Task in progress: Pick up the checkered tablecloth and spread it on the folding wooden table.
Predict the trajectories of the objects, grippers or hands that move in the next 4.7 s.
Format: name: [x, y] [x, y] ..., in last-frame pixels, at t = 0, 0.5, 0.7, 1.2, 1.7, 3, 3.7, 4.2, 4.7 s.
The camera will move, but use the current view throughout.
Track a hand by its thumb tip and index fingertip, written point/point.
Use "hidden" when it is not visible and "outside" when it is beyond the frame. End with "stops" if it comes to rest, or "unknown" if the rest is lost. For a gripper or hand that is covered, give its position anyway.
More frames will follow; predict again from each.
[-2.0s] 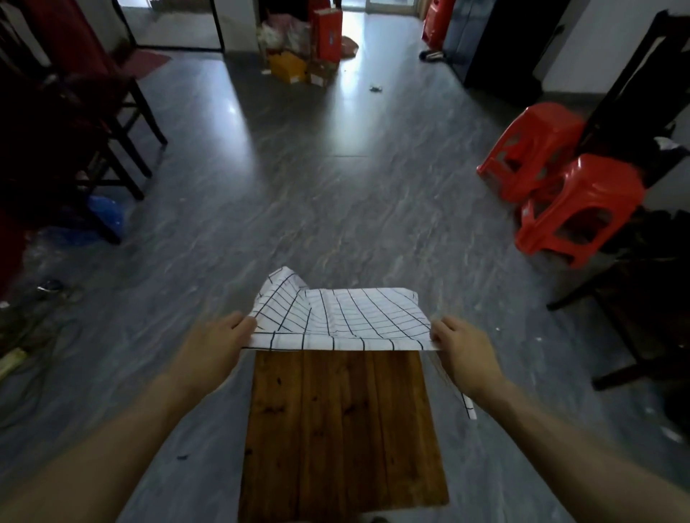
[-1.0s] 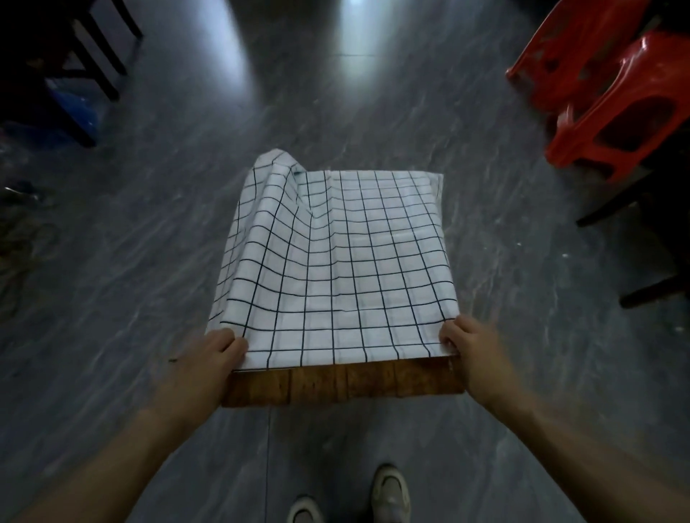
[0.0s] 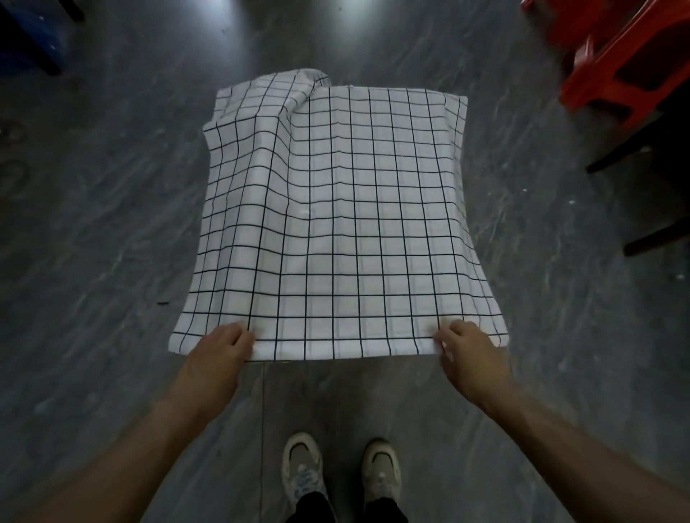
white checkered tablecloth: [339, 221] [334, 218] [335, 216] [334, 215] [334, 229] [340, 214] [340, 214] [353, 199] [350, 199]
left hand: [228, 382]/[246, 356] [279, 355]/[271, 292] [272, 364]/[269, 295] [243, 357]/[257, 338] [245, 407]/[260, 382] [256, 142]/[252, 134] [222, 104]/[218, 99] [241, 109]/[232, 90] [234, 106]/[229, 98]
right hand: [443, 354]/[437, 344] [400, 338]/[399, 294] [407, 336]/[404, 296] [430, 344]/[420, 330] [427, 372]/[422, 372] [334, 141]/[340, 120] [277, 113]/[288, 95] [257, 122]/[267, 100] [256, 122]/[268, 99]

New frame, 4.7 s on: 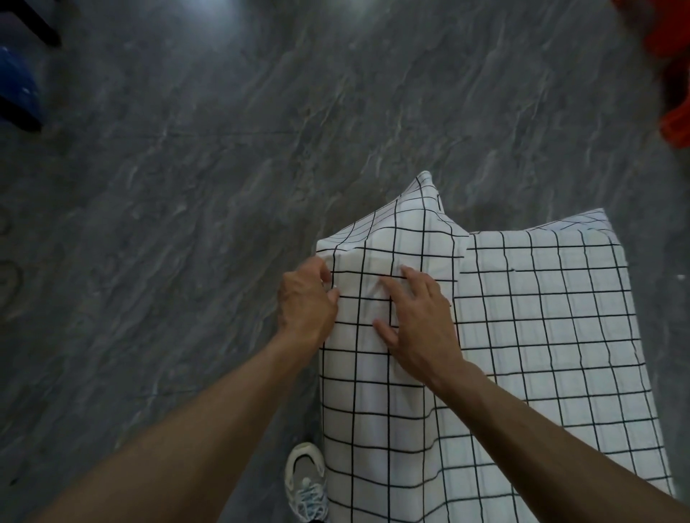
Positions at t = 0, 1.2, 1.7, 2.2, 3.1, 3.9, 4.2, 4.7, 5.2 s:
white checkered tablecloth: [480, 377] [469, 383] [462, 378] [464, 373] [469, 382] [467, 411] [472, 427] [491, 453] [504, 469]
left hand: [334, 287]/[328, 281] [331, 270]/[321, 247] [358, 242]/[350, 250] [326, 236]/[336, 247] [405, 295]/[403, 248] [457, 383]/[451, 333] [465, 477]/[460, 424] outside outside
right hand: [374, 320]/[384, 277] [418, 294]/[433, 252] [412, 270]/[434, 231] [415, 272]/[443, 228] [432, 290]/[461, 243] [498, 379]/[519, 319] [530, 459]/[547, 393] outside outside

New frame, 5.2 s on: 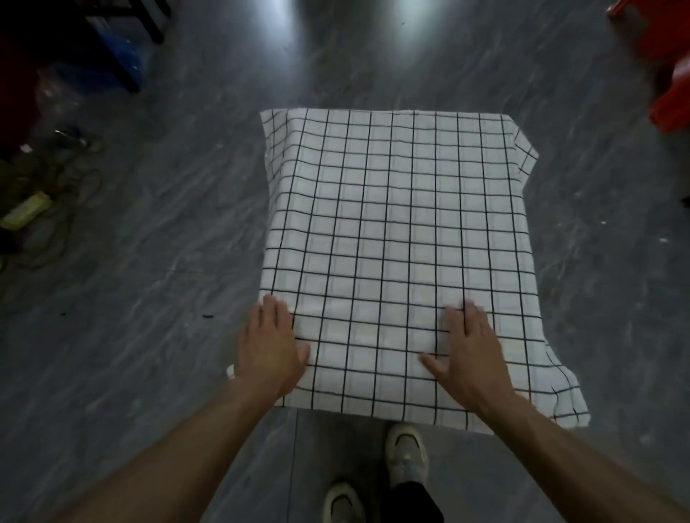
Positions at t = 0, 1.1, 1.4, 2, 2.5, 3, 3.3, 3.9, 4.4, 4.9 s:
white checkered tablecloth: [399, 259] [398, 228] [400, 227] [394, 236] [395, 251] [391, 257] [391, 257] [388, 249] [394, 260] [394, 260]
left hand: [308, 338]/[280, 294] [330, 225]/[286, 192] [316, 243]/[277, 207] [302, 275]/[293, 238] [302, 373]/[283, 327] [322, 422]/[323, 368] [321, 419]/[341, 366] [329, 419]/[338, 400] [373, 460]/[355, 414] [316, 355]/[302, 315]
right hand: [418, 351]/[448, 304] [315, 211]/[314, 176] [289, 219]/[294, 187] [293, 259]/[300, 212] [359, 362]/[368, 302] [427, 429]/[431, 370] [473, 419]/[454, 367] [530, 436]/[522, 430] [490, 471]/[504, 442] [458, 368]/[470, 331]

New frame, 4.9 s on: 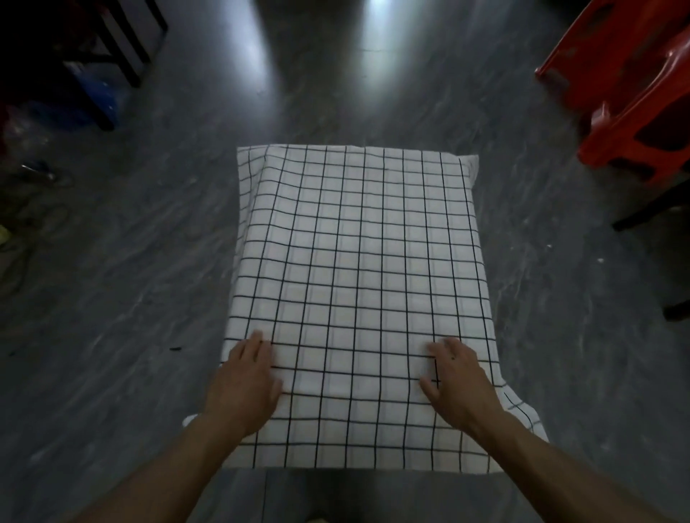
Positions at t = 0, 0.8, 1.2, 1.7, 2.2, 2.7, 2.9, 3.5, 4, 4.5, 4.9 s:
white checkered tablecloth: [361, 297] [361, 297] [361, 297] [371, 278] [358, 283] [348, 285] [344, 283] [348, 284] [358, 289] stops
left hand: [283, 371]/[269, 334] [289, 238]/[279, 212] [304, 195]/[292, 164] [306, 196]/[285, 143] [306, 192]/[285, 139] [308, 195]/[289, 142] [309, 195]/[288, 141] [310, 192]/[288, 138] [310, 193]/[286, 139] [307, 191]/[286, 137] [315, 176]/[291, 126]
right hand: [418, 377]/[427, 342] [365, 226]/[374, 199] [330, 199]/[341, 164] [319, 206]/[330, 158] [349, 179]/[370, 144] [393, 181]/[423, 149] [405, 185]/[435, 151] [404, 187]/[436, 149] [399, 185]/[419, 151] [387, 192]/[412, 153] [378, 165]/[401, 138]

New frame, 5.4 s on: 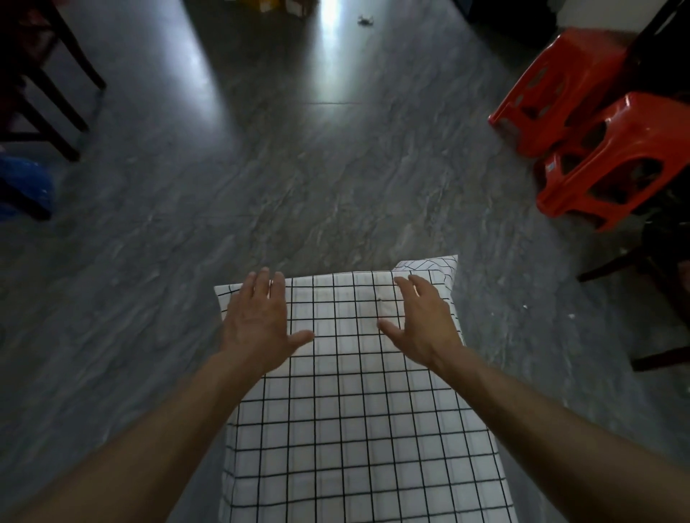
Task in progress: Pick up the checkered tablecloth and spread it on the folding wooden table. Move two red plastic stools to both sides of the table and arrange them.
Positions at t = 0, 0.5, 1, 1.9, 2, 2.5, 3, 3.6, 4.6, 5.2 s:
left hand: [315, 329]/[275, 266] outside/[344, 391] unknown
right hand: [377, 319]/[400, 274] outside/[628, 392] unknown

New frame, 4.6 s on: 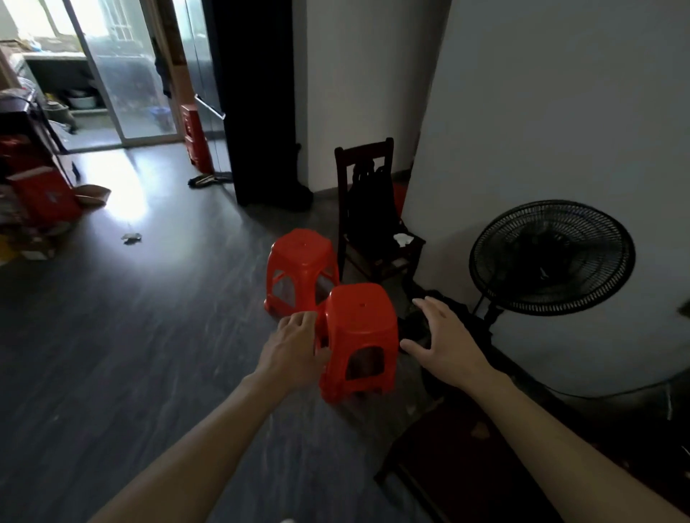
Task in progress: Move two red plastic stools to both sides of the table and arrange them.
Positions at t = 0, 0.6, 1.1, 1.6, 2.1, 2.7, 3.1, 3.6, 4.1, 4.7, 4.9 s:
red plastic stool: [359, 336] [359, 336] [359, 336] [359, 336] [364, 337] [363, 334] [349, 320] [310, 291] [239, 271] [139, 280] [101, 287]
left hand: [331, 345]/[323, 319] [341, 271]/[333, 260] [352, 256]/[339, 253] [347, 295]/[338, 286] [351, 314]/[343, 292] [357, 313]/[343, 288] [346, 292]/[325, 277] [303, 256]/[277, 240] [230, 234]/[192, 217] [130, 226]/[70, 224] [91, 230]/[17, 230]
right hand: [399, 340]/[417, 296] [378, 271]/[393, 249] [380, 260]/[390, 245] [373, 297]/[383, 283] [369, 314]/[375, 291] [365, 311]/[375, 287] [352, 294]/[358, 269] [308, 258]/[318, 233] [235, 231]/[243, 204] [135, 226]/[127, 202] [96, 229]/[80, 204]

